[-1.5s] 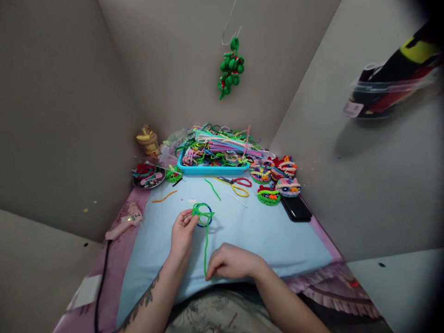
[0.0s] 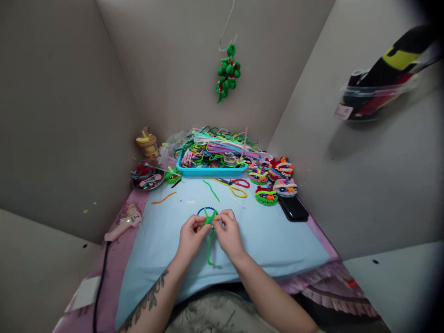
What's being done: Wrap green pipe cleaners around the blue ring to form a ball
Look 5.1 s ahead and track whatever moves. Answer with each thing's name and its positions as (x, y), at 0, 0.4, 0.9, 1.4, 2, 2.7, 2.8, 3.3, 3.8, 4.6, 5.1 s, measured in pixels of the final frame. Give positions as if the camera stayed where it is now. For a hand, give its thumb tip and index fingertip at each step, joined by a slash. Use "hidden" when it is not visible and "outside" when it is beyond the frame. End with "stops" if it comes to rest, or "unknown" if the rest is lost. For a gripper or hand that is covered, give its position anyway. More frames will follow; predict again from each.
blue ring wrapped with green pipe cleaner: (207, 218) (202, 216) (194, 211) (207, 222) (212, 228) (212, 189) (210, 185) (206, 184) (207, 195) (188, 181) (193, 183)
left hand: (210, 226)/(206, 222) (200, 217)/(194, 213) (197, 215)/(191, 212) (208, 222)/(202, 218) (214, 230)/(209, 226) (210, 195)/(206, 191) (211, 190)/(206, 186) (207, 187)/(202, 187) (204, 194)/(200, 192) (183, 179)/(178, 180) (192, 183)/(186, 182)
right hand: (215, 221)/(212, 222) (210, 234)/(201, 231) (213, 248)/(213, 258) (213, 227)/(208, 221) (217, 220)/(218, 220) (219, 185)/(215, 185) (218, 182)/(214, 182) (212, 183)/(210, 186) (222, 182)/(218, 176) (219, 185)/(215, 184) (225, 180)/(224, 182)

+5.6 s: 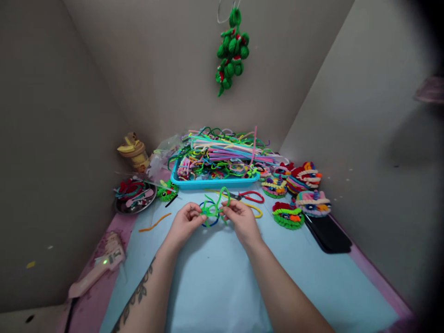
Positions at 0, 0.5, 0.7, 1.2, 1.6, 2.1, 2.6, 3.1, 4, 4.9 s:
blue ring wrapped with green pipe cleaner: (210, 213) (211, 212) (212, 209) (213, 208) (214, 209) (193, 202) (208, 208) (213, 215) stops
left hand: (207, 216)/(201, 214) (208, 216)/(202, 214) (211, 217)/(205, 216) (213, 217)/(207, 216) (214, 218)/(208, 217) (193, 205)/(186, 207) (209, 214)/(200, 210) (214, 220)/(205, 212) (207, 215)/(200, 211) (212, 219)/(204, 212)
right hand: (223, 208)/(223, 205) (213, 219)/(215, 207) (213, 222)/(216, 210) (217, 217)/(222, 209) (219, 218)/(223, 207) (205, 270)/(201, 261) (217, 216)/(217, 210) (220, 214)/(219, 215) (217, 218)/(209, 210) (219, 214)/(216, 214)

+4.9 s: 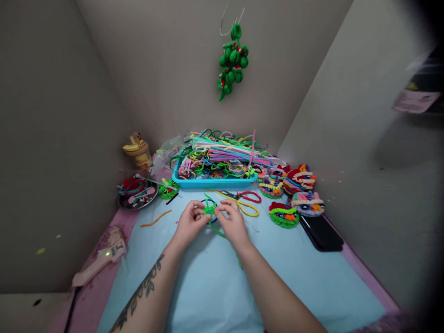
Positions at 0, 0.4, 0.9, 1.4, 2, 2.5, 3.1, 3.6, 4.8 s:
blue ring wrapped with green pipe cleaner: (210, 211) (195, 202) (191, 202) (202, 209) (210, 212) (210, 213) (213, 220) (215, 209) (211, 214)
left hand: (211, 215)/(203, 208) (196, 204)/(186, 200) (193, 203)/(184, 200) (199, 206)/(192, 203) (212, 217)/(205, 208) (211, 219)/(205, 210) (213, 228)/(210, 216) (211, 215)/(204, 206) (208, 214)/(205, 208)
right hand: (218, 210)/(215, 211) (209, 222)/(207, 215) (213, 220)/(210, 222) (213, 218)/(207, 213) (214, 213)/(216, 216) (217, 214)/(215, 208) (215, 217)/(215, 219) (221, 208)/(219, 211) (217, 213)/(215, 215)

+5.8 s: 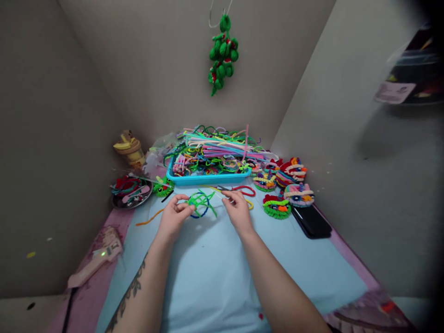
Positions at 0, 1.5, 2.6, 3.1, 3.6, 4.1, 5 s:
blue ring wrapped with green pipe cleaner: (198, 204) (206, 210) (201, 204) (203, 200) (191, 198) (204, 206) (203, 205)
left hand: (195, 206)/(187, 200) (203, 218)/(198, 210) (198, 208)/(190, 204) (202, 208)/(194, 206) (191, 203)/(181, 203) (206, 212)/(196, 210) (205, 212)/(195, 211)
right hand: (224, 198)/(221, 192) (220, 201)/(221, 204) (212, 208)/(210, 207) (205, 210)/(209, 214) (200, 226)/(200, 230) (211, 208)/(214, 209) (213, 206)/(210, 206)

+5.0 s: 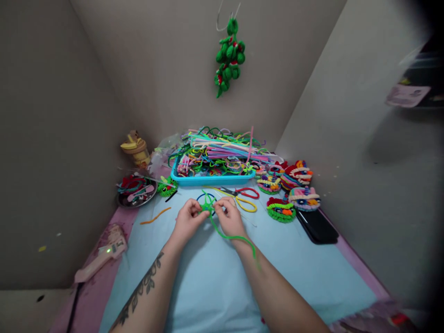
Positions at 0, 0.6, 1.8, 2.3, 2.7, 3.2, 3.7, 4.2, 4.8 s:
blue ring wrapped with green pipe cleaner: (207, 205) (205, 205) (209, 215) (211, 205) (209, 205) (213, 215) (203, 207) (208, 210) (208, 210)
left hand: (209, 212)/(199, 211) (204, 207)/(194, 207) (210, 219)/(203, 213) (212, 214)/(206, 204) (212, 212)/(208, 206) (205, 220)/(202, 211) (198, 210)/(194, 202) (208, 214)/(207, 208) (209, 216)/(207, 210)
right hand: (217, 207)/(214, 206) (210, 216)/(204, 213) (213, 210)/(213, 213) (218, 205)/(215, 207) (218, 204)/(217, 204) (225, 206)/(218, 202) (217, 208)/(218, 210) (226, 200)/(228, 202) (225, 202)/(227, 205)

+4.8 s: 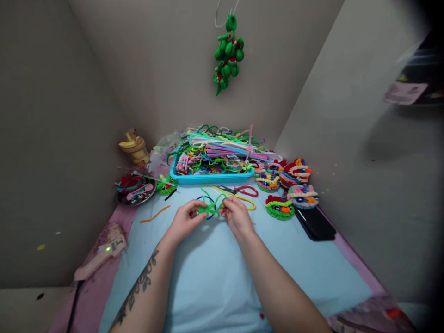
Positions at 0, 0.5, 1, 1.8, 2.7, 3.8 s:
blue ring wrapped with green pipe cleaner: (207, 208) (209, 209) (209, 208) (209, 208) (207, 204) (194, 199)
left hand: (208, 214)/(206, 208) (207, 217)/(208, 211) (208, 215)/(207, 209) (206, 214)/(204, 206) (205, 209)/(203, 203) (196, 203)/(188, 194)
right hand: (224, 200)/(226, 203) (221, 205)/(224, 207) (220, 201)/(222, 205) (222, 200)/(225, 203) (212, 211)/(219, 199) (209, 214)/(204, 209)

